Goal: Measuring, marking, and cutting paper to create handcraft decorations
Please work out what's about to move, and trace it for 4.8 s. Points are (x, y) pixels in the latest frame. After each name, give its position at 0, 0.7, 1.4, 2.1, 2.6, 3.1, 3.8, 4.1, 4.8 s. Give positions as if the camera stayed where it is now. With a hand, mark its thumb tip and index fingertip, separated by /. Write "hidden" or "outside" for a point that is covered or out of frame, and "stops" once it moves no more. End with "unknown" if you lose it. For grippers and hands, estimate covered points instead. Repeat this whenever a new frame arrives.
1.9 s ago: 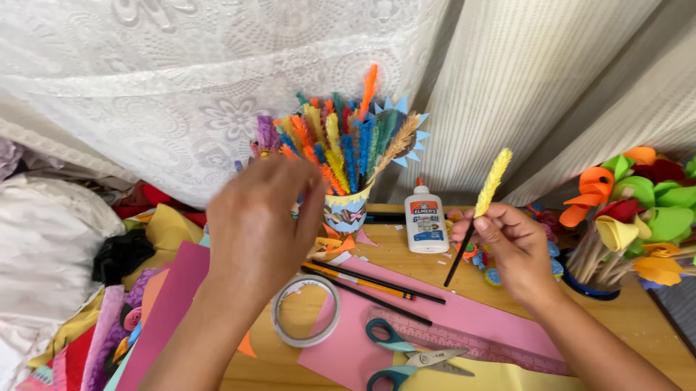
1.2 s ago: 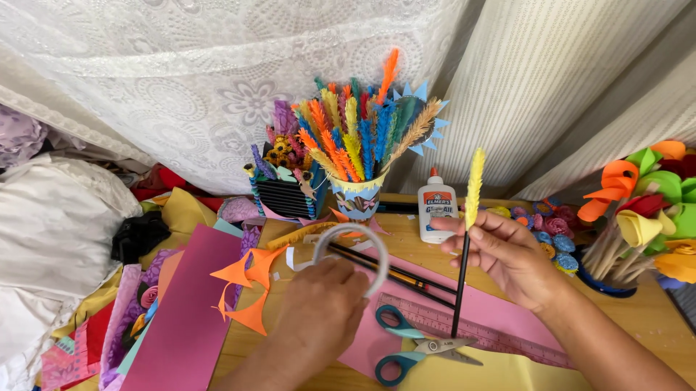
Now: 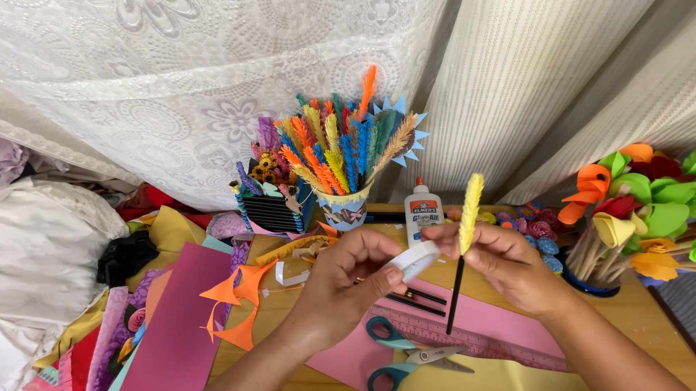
yellow fringed paper flower on black stick: (464, 245) (448, 270) (472, 264) (478, 267) (474, 266) stops
white tape roll: (411, 262) (394, 264) (444, 318) (456, 318) (465, 320) (466, 320) (453, 321) (452, 320) (442, 313)
teal-handled scissors: (415, 355) (415, 355) (415, 355) (412, 353) (370, 309) (393, 291) (409, 284) (417, 278) (416, 275)
left hand: (401, 273)/(400, 259) (403, 281)/(394, 273) (440, 335)/(436, 319) (379, 365)/(380, 363) (337, 342)/(344, 301) (364, 310)/(379, 290) (376, 302)/(397, 286) (381, 295)/(381, 291) (373, 293)/(372, 289)
right hand: (468, 253)/(447, 255) (454, 282)/(430, 280) (477, 265)/(454, 274) (483, 269)/(462, 280) stops

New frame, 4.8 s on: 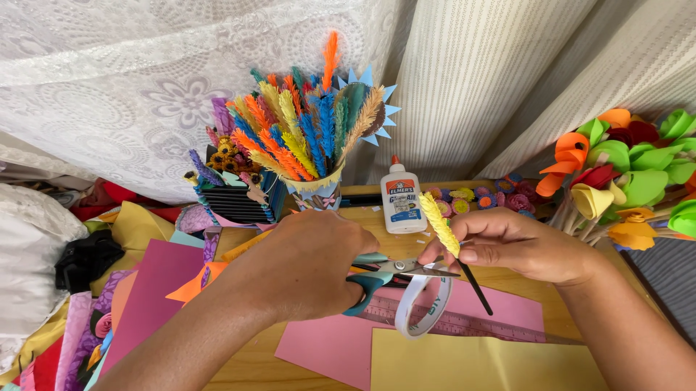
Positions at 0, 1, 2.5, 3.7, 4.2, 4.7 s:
yellow fringed paper flower on black stick: (454, 249) (452, 247) (446, 255) (464, 215) (478, 217) (474, 216)
white tape roll: (423, 302) (440, 289) (432, 295) (396, 301) stops
teal-handled scissors: (391, 268) (381, 264) (373, 265) (325, 300) (316, 290) (316, 290)
left hand: (348, 288)/(347, 284) (344, 289)/(364, 270) (338, 280)/(336, 288) (327, 311)/(336, 281) (408, 198)/(407, 196) (398, 197)/(395, 203)
right hand: (462, 255)/(443, 265) (461, 253)/(459, 265) (454, 260)/(449, 271) (471, 224)/(448, 227) (482, 229)/(450, 218) (480, 226)/(462, 235)

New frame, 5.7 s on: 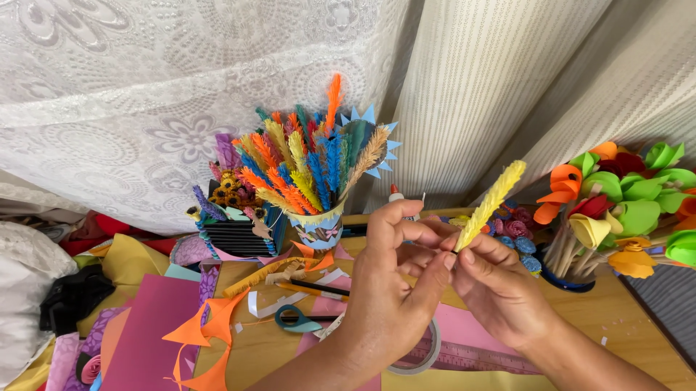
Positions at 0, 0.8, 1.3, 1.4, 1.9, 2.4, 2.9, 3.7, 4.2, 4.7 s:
left hand: (449, 255)/(422, 207) (440, 253)/(423, 209) (439, 252)/(415, 202) (441, 254)/(418, 204) (442, 257)/(424, 209) (443, 259)/(427, 210) (444, 262)/(427, 210) (441, 257)/(425, 203) (446, 257)/(424, 197) (441, 278)/(438, 271)
right hand: (462, 255)/(446, 246) (464, 255)/(450, 250) (474, 259)/(445, 245) (481, 255)/(443, 241) (461, 259)/(448, 250) (461, 256)/(448, 248) (463, 259)/(442, 247) (470, 260)/(448, 232) (463, 257)/(475, 202) (451, 257)/(463, 203)

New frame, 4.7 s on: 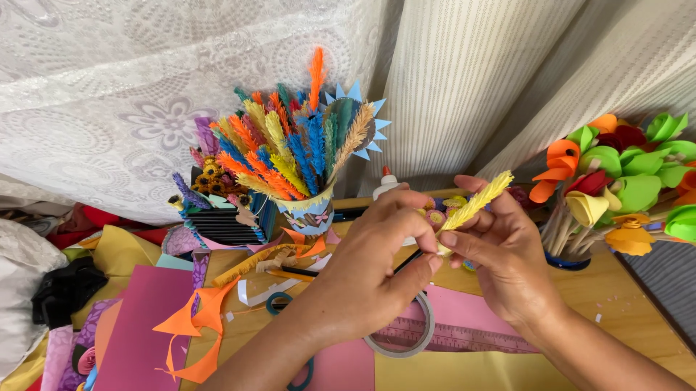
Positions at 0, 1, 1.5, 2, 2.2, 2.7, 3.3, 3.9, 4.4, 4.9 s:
left hand: (434, 262)/(430, 255) (414, 255)/(420, 261) (414, 261)/(422, 258) (426, 253)/(427, 242) (428, 255)/(428, 241) (425, 245)/(425, 243) (430, 250)/(427, 252) (436, 252)/(431, 235) (416, 257)/(427, 233) (415, 265)/(426, 246)
right hand: (445, 239)/(458, 182) (437, 247)/(451, 187) (437, 247)/(449, 188) (439, 246)/(450, 190) (440, 245)/(449, 192) (442, 243)/(453, 193) (440, 243)/(457, 190) stops

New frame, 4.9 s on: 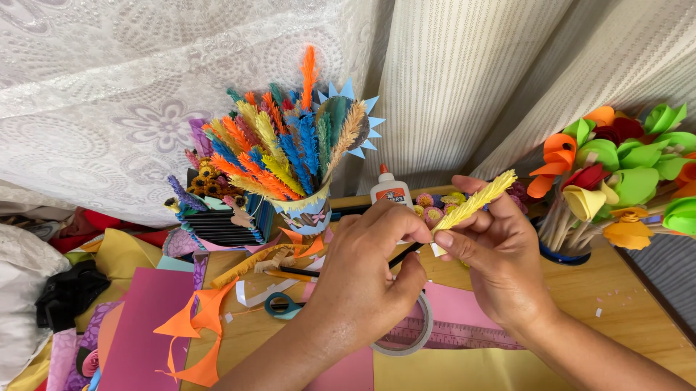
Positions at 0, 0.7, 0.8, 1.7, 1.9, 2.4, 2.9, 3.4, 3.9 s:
yellow fringed paper flower on black stick: (446, 224) (450, 225) (450, 224) (451, 227) (457, 238) (451, 224) stops
left hand: (410, 264)/(421, 244) (415, 239)/(436, 232) (414, 239)/(435, 231) (417, 247)/(431, 227) (386, 244)/(405, 230) (416, 244)/(434, 232) (418, 244)/(436, 229) (418, 241)/(439, 219) (420, 239)/(439, 221)
right hand: (440, 238)/(457, 185) (446, 236)/(455, 181) (446, 234)/(454, 182) (446, 238)/(472, 181) (456, 252)/(493, 183) (450, 235)/(470, 172) (442, 248)/(470, 169) (439, 248)/(466, 169) (442, 246)/(460, 177)

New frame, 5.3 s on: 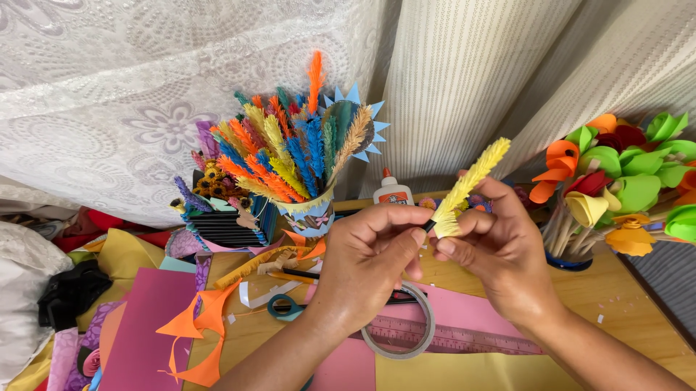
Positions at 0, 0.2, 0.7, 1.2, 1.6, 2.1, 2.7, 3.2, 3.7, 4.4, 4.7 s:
yellow fringed paper flower on black stick: (444, 214) (429, 201) (444, 213) (457, 224) (450, 218) (431, 202) (438, 210) (455, 222) stops
left hand: (422, 231)/(431, 216) (409, 222)/(421, 207) (423, 235)/(435, 215) (428, 245)/(445, 222) (427, 240)/(437, 219) (411, 223)/(421, 208) (418, 229)/(425, 214) (432, 243)/(445, 224) (438, 245)/(441, 226) (441, 246)/(434, 235) (443, 247)/(437, 238)
right hand: (444, 245)/(465, 182) (451, 242)/(462, 187) (447, 247)/(437, 239) (452, 246)/(441, 245) (455, 242)/(446, 244) (445, 256)/(444, 259) (463, 254)/(446, 225) (460, 239)/(459, 229) (462, 242)/(460, 236) (461, 240)/(462, 230) (467, 240)/(470, 226)

